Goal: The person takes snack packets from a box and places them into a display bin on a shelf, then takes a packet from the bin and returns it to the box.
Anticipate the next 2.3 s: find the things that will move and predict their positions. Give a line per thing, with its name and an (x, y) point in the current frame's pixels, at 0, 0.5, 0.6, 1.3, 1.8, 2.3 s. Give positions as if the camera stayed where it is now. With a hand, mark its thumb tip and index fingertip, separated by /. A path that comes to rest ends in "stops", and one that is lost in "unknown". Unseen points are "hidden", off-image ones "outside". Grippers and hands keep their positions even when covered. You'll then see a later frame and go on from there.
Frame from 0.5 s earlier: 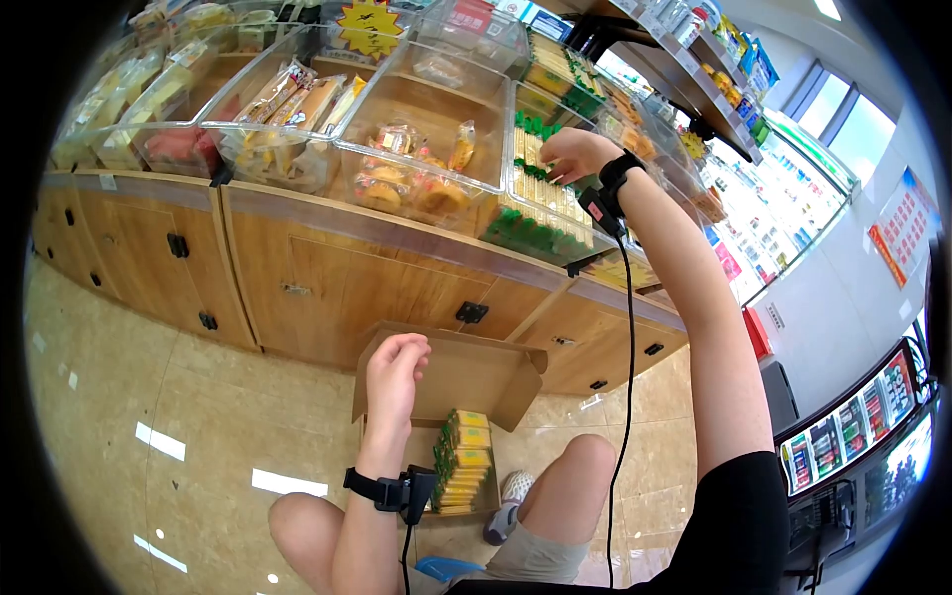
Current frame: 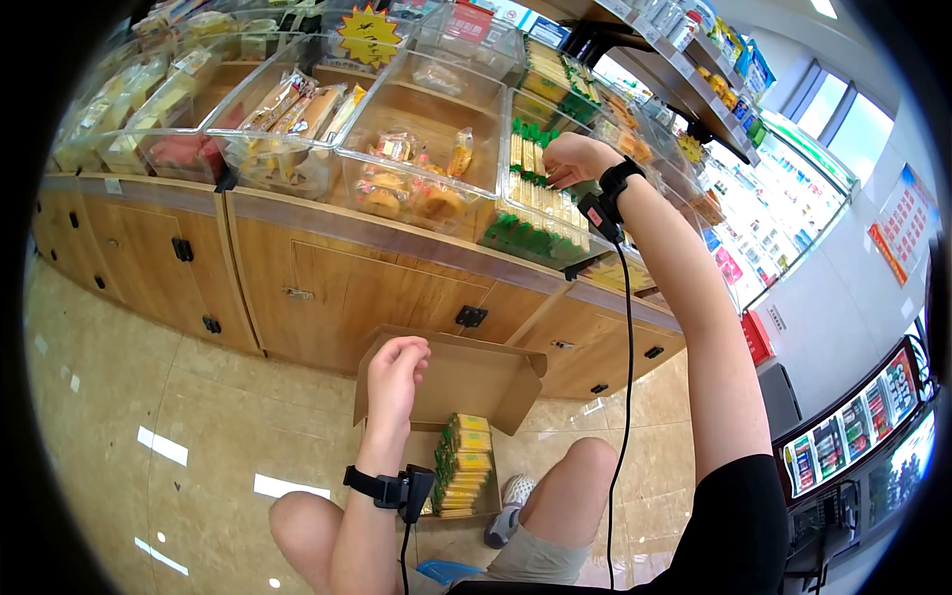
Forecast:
green and yellow snack packet: (552, 159) (556, 160) (556, 159) (572, 167) stops
left hand: (421, 346)/(425, 343) (421, 349)/(427, 347) (422, 351)/(429, 348) (430, 362)/(435, 361) (430, 369)/(434, 369) (433, 375)/(435, 376)
right hand: (543, 159)/(541, 160) (559, 155)/(558, 158) (563, 154)/(562, 158) (598, 169)/(598, 174) (618, 210)/(611, 211) (608, 281)/(600, 280)

